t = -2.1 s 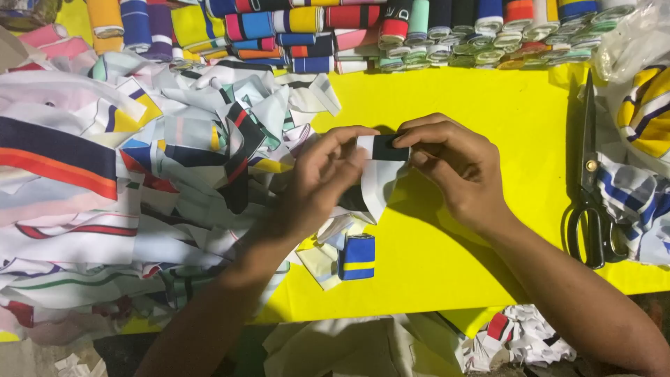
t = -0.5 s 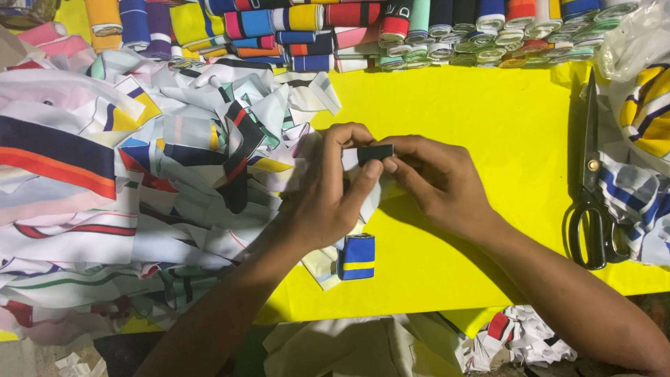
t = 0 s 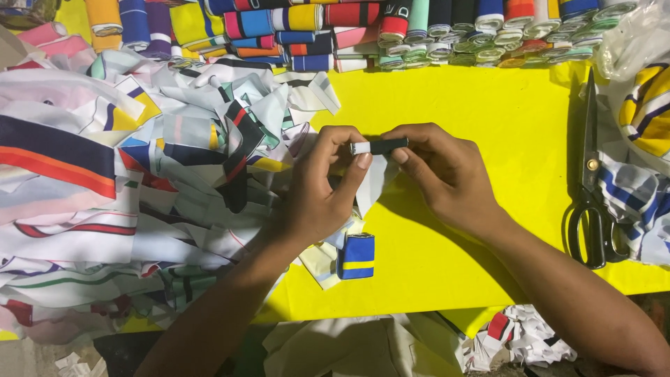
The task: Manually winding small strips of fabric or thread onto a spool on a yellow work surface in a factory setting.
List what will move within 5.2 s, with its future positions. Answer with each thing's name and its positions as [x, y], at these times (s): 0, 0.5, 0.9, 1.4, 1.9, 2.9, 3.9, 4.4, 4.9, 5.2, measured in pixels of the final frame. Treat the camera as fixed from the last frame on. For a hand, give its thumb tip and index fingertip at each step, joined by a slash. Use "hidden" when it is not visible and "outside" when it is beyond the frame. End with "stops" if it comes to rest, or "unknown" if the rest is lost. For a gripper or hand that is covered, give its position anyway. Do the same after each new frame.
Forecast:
black and white fabric strip: [379, 148] [383, 153] [375, 150] [374, 156] [374, 144] [381, 149] [377, 149] [378, 155] [378, 149] [367, 140]
left hand: [361, 163]/[359, 139] [349, 157]/[361, 140] [368, 164]/[365, 143] [377, 173]/[369, 141] [360, 153]/[363, 137] [345, 156]/[358, 129] [360, 158]/[358, 136] [333, 154]/[357, 138] [374, 168]/[367, 134] [363, 153]/[356, 132]
right hand: [403, 155]/[387, 135] [404, 157]/[389, 141] [397, 163]/[393, 125] [396, 163]/[382, 146] [394, 153]/[377, 128] [416, 152]/[396, 138] [395, 160]/[384, 135] [408, 159]/[393, 142] [394, 158]/[391, 116] [382, 165]/[377, 112]

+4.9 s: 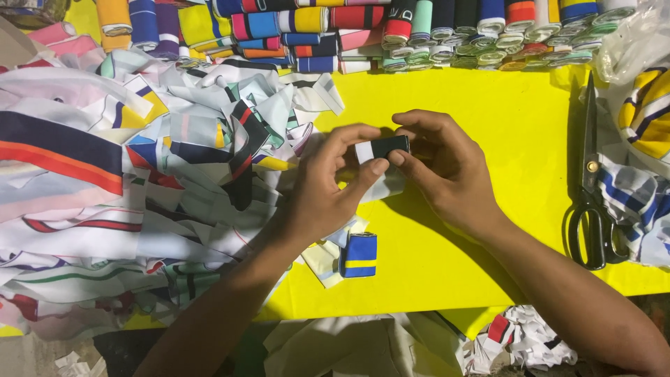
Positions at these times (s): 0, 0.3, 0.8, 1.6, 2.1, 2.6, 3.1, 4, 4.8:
black and white fabric strip: [382, 149] [371, 140] [380, 146] [385, 147] [385, 146] [384, 149] [384, 154] [381, 148] [379, 149]
left hand: [378, 167]/[371, 134] [367, 153]/[360, 133] [375, 160]/[372, 140] [358, 157]/[370, 138] [368, 161]/[366, 127] [372, 163]/[371, 140] stops
right hand: [397, 158]/[395, 116] [386, 165]/[381, 113] [400, 157]/[393, 139] [402, 154]/[390, 133] [400, 155]/[391, 121] [402, 157]/[392, 145] [398, 160]/[392, 145] [399, 163]/[392, 128] [393, 163]/[386, 141]

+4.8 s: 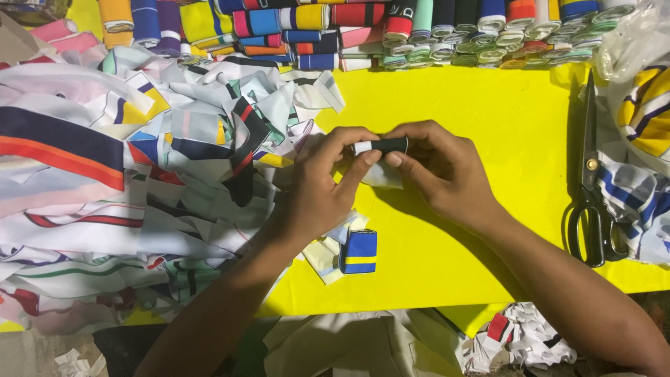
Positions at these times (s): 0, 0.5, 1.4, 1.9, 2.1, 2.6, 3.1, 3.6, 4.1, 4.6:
right hand: [394, 161]/[388, 138] [403, 160]/[391, 141] [400, 156]/[387, 138] [401, 156]/[392, 133] [400, 158]/[388, 135] [409, 154]/[390, 137] [397, 156]/[387, 127] [398, 156]/[389, 136] [395, 159]/[389, 134] [396, 156]/[392, 122]

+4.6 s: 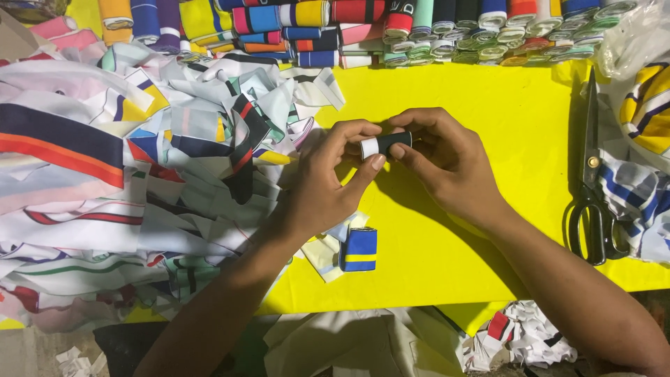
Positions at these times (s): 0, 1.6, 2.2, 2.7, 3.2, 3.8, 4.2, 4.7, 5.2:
black and white fabric strip: [386, 145] hidden hidden hidden hidden outside stops
black fabric strip with red stripe: [248, 139] [248, 139] [248, 139] [248, 139] [248, 139] [240, 148] [268, 178] [408, 168] [443, 191]
left hand: [378, 163]/[374, 131] [432, 172]/[431, 141] [489, 65]/[557, 4] [472, 56]/[548, 6] [426, 182]/[444, 173] [250, 186]/[218, 169] [265, 189]/[242, 183] [350, 201]/[346, 184] [411, 203]/[443, 176]

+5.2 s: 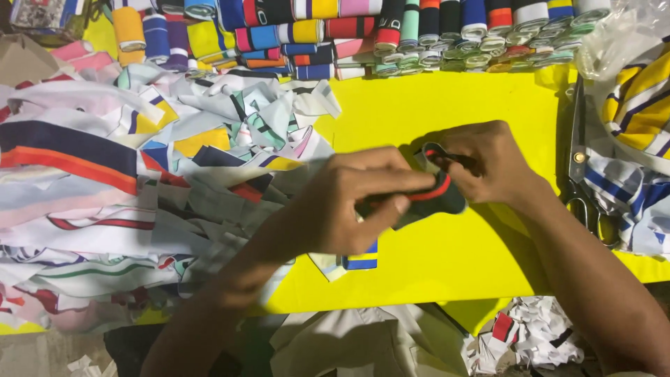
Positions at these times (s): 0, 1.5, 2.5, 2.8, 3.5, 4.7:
black fabric strip with red stripe: [432, 192] [378, 139] stops
left hand: [400, 202]/[428, 176] [344, 162]/[353, 155] [370, 168]/[375, 119] [376, 167]/[379, 132] [371, 158]/[373, 138] [367, 155]/[370, 138]
right hand: [444, 160]/[461, 171] [435, 119]/[431, 118] [390, 153]/[394, 146] [391, 146]/[393, 142] [388, 154]/[394, 142] [393, 150]/[389, 138]

